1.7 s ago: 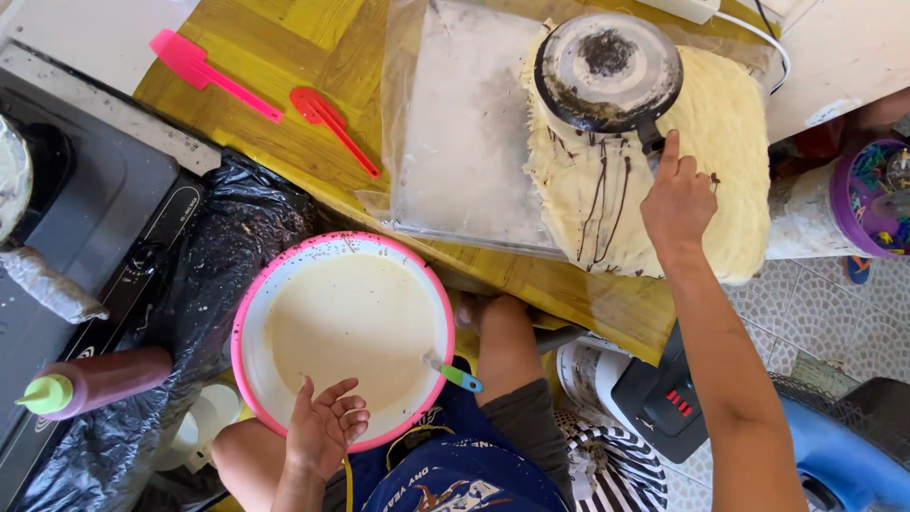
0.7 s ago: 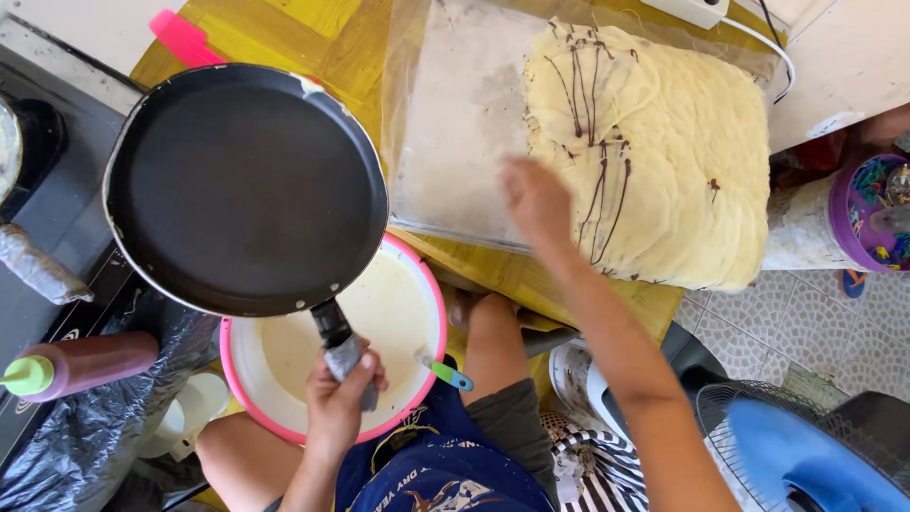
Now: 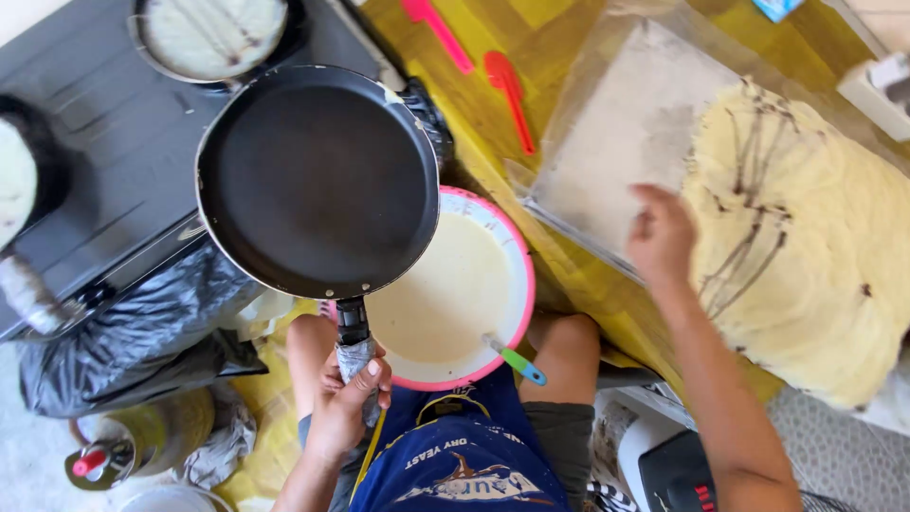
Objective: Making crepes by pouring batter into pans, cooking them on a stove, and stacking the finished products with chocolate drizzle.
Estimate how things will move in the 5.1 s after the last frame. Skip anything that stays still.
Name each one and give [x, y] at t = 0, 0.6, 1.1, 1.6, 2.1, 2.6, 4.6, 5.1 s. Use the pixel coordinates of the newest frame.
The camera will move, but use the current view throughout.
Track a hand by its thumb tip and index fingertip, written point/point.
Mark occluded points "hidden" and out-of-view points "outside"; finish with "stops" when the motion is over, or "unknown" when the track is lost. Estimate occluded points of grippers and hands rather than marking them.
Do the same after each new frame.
black crepe pan with wrapped handle: [317, 182] [177, 357] [454, 329] [427, 299] outside [346, 185] hidden hidden
chocolate squeeze bottle with green cap: [246, 242] [258, 251] [475, 330] [496, 351] [272, 212] [229, 215] stops
small red plastic spatula: [509, 98] [509, 98] [509, 98] [509, 98] [509, 98] [487, 88] [503, 103] [503, 103]
left hand: [375, 366]/[377, 352] [253, 470]/[269, 476] [423, 423]/[422, 440] [396, 413]/[399, 423] [184, 402]/[177, 402] [349, 340]/[349, 343] unknown
right hand: [638, 220]/[627, 190] [264, 254]/[288, 202] [501, 357]/[508, 303] [492, 355]/[512, 285] [275, 244]/[289, 181] [507, 126]/[509, 97] [741, 132]/[755, 140] [800, 172]/[803, 185]

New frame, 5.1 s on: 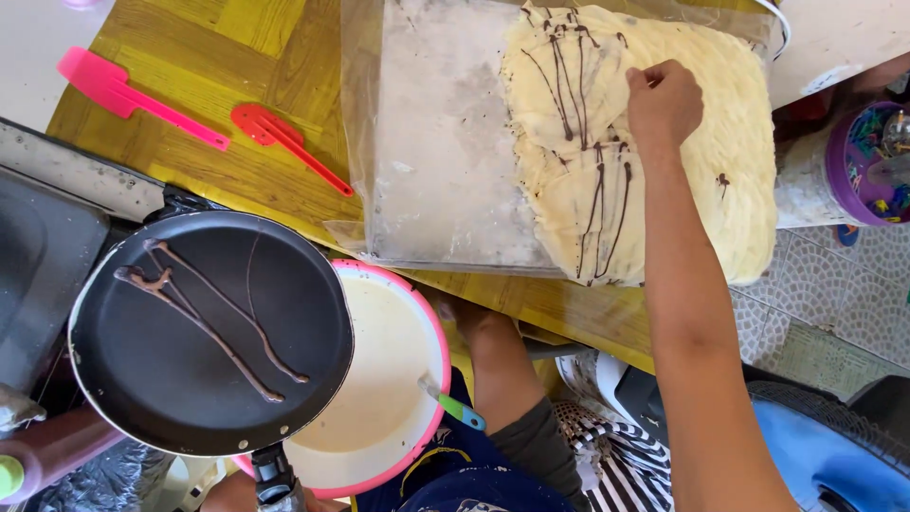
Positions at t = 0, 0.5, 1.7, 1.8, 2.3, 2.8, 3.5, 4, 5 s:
black crepe pan with wrapped handle: hidden [235, 347] [267, 490] [278, 472] [245, 474] [267, 433] [353, 450] [288, 469] [231, 509]
ladle with green and blue handle: [449, 404] [449, 404] [449, 371] [445, 387] [357, 428] [347, 462] [401, 370] [437, 334] [397, 447]
right hand: [637, 74]/[647, 85] [615, 117]/[625, 87] [516, 371]/[500, 349] [524, 389]/[504, 366] [471, 441]/[431, 433] [473, 483]/[423, 484] [490, 422]/[478, 394] [509, 390]/[504, 357] [371, 468]/[367, 439]

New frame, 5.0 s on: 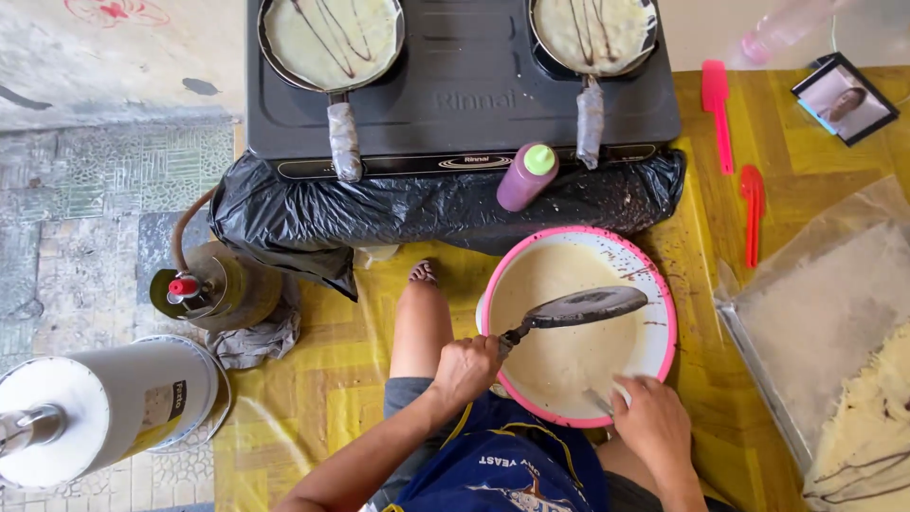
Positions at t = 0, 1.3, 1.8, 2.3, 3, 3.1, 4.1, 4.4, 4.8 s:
black crepe pan with wrapped handle: [583, 307] [384, 35] hidden hidden [406, 57] stops
black crepe pan with wrapped handle: [331, 31] [744, 275] outside outside [394, 193] [373, 228] [634, 365] [635, 350] [308, 197]
chocolate squeeze bottle with green cap: [528, 176] [528, 176] [528, 176] [528, 176] [528, 176] [594, 207] [766, 442] [776, 456] [586, 204]
ladle with green and blue handle: [603, 404] [700, 471] stops
left hand: [504, 353]/[490, 347] [354, 117]/[363, 133] unknown
right hand: [604, 393]/[611, 377] [782, 447]/[738, 400] outside outside [572, 256]/[602, 247] [558, 221]/[626, 201] [714, 450]/[750, 429] [725, 435]/[768, 426] [550, 226]/[597, 189]

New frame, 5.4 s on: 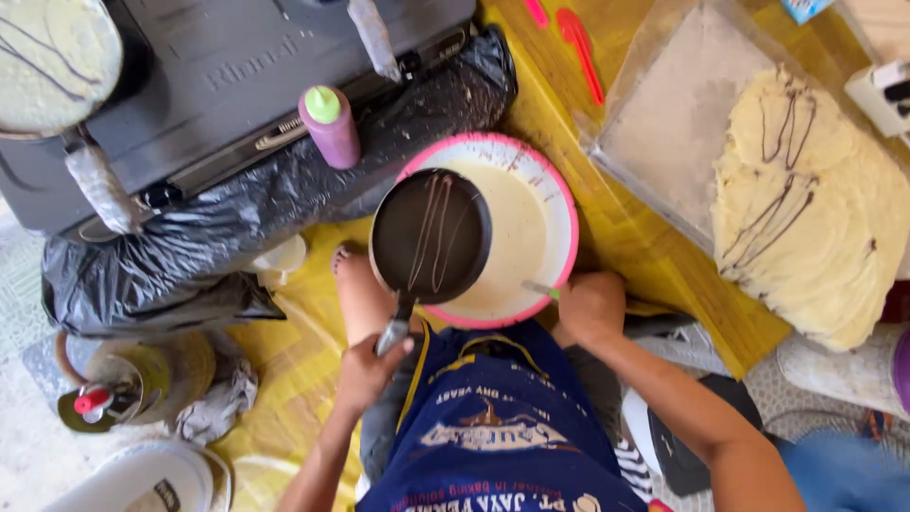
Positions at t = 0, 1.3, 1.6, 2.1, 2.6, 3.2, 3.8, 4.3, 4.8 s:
black crepe pan with wrapped handle: [431, 236] [436, 191] [451, 174] [517, 220] [525, 222] [474, 210] [476, 220] [465, 202] outside
black crepe pan with wrapped handle: [370, 31] [370, 31] [370, 31] [370, 31] [370, 31] [370, 31] [370, 31] [370, 31] outside
ladle with green and blue handle: [547, 292] [553, 198] [546, 220] [578, 224] [587, 237] [554, 274] [538, 281] [555, 295] [555, 295]
left hand: [408, 344]/[396, 354] [406, 269]/[414, 296] [447, 290]/[448, 300] [477, 281]/[464, 302] [473, 321]/[461, 329] [408, 292]/[377, 295] [406, 284]/[384, 280] [417, 283]/[399, 287] [397, 121]/[407, 134]
right hand: [565, 283]/[578, 302] [611, 245]/[602, 214] [625, 268]/[606, 242] [621, 285]/[623, 251] [639, 299]/[634, 269] [589, 313]/[577, 294] [552, 311]/[544, 293] [431, 64]/[428, 60] outside

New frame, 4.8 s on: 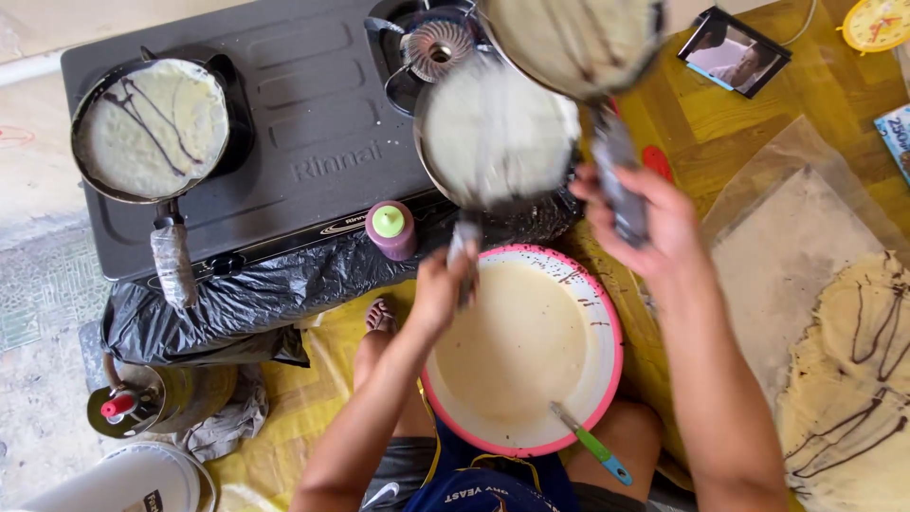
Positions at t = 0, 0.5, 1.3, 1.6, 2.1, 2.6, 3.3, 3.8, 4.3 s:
black crepe pan with wrapped handle: [498, 131] [449, 53] [435, 63] stops
black crepe pan with wrapped handle: [572, 31] [697, 322] [867, 374] [890, 364] [782, 249] [502, 245] [515, 266] [234, 264] [363, 328]
chocolate squeeze bottle with green cap: [391, 229] [391, 229] [391, 229] [391, 229] [391, 229] [391, 229] [391, 229] [391, 229] [452, 356]
left hand: [467, 258]/[473, 269] [451, 136]/[471, 154] [423, 294]/[470, 336] [476, 381]/[482, 406] [561, 473]/[549, 442] [520, 433]/[522, 416] [488, 426]/[487, 423] [315, 470]/[314, 463] [342, 471]/[340, 482]
right hand: [619, 181]/[590, 170] [738, 489]/[697, 439] [853, 500]/[900, 477] outside [804, 401]/[832, 379] [649, 425]/[630, 400] [837, 418]/[842, 420] [477, 310]/[502, 272] [446, 365]/[477, 310]

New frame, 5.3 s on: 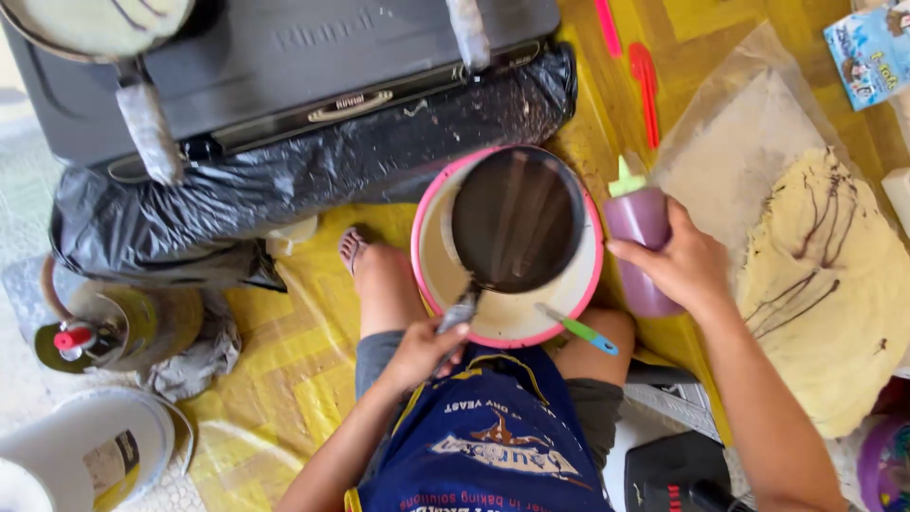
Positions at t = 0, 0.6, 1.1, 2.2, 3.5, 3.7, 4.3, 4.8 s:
black crepe pan with wrapped handle: [518, 219] [239, 197] [504, 231] [487, 187] [579, 250] [581, 259] [543, 229] [530, 237]
chocolate squeeze bottle with green cap: [640, 242] [418, 123] stops
ladle with green and blue handle: [576, 329] [576, 329] [583, 296] [630, 230] [688, 272] [686, 274] [590, 305] [565, 308]
left hand: [460, 328]/[455, 342] [345, 372]/[337, 351] [458, 320]/[432, 345] [441, 261]/[440, 289] [506, 331]/[491, 344] [509, 342]/[497, 355] [450, 306]/[420, 305] [445, 294]/[427, 288]
right hand: [605, 246]/[652, 199] [419, 184]/[457, 130] [599, 306]/[602, 303] [652, 286]/[658, 261] [683, 339]/[703, 318] [685, 341]/[702, 321] [614, 343]/[613, 327] [579, 329]/[573, 320]

